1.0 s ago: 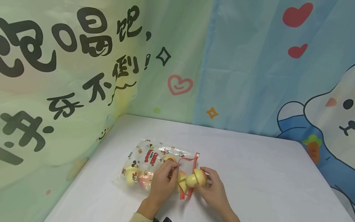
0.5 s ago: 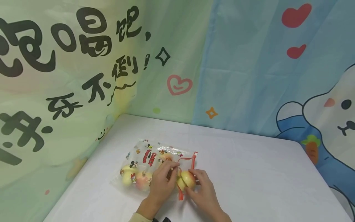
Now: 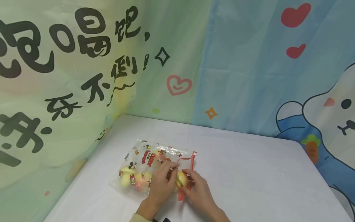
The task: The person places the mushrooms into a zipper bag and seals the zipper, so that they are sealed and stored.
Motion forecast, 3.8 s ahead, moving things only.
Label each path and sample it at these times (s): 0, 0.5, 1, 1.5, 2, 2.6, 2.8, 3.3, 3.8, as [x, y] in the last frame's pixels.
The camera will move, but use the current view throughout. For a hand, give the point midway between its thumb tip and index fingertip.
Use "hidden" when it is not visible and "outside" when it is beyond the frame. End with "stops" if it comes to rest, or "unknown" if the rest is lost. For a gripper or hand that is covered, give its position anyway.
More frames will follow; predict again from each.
clear cartoon-printed bag with red zipper: [155, 169] [154, 169] [154, 169] [154, 171] [156, 178] stops
left hand: [182, 165] [182, 166] [181, 166] [186, 170] [196, 173] [193, 146] [195, 149] [191, 143] [188, 142]
right hand: [185, 177] [183, 178] [199, 167] [197, 154] [194, 149] [194, 148] [195, 150] [192, 162] [193, 182]

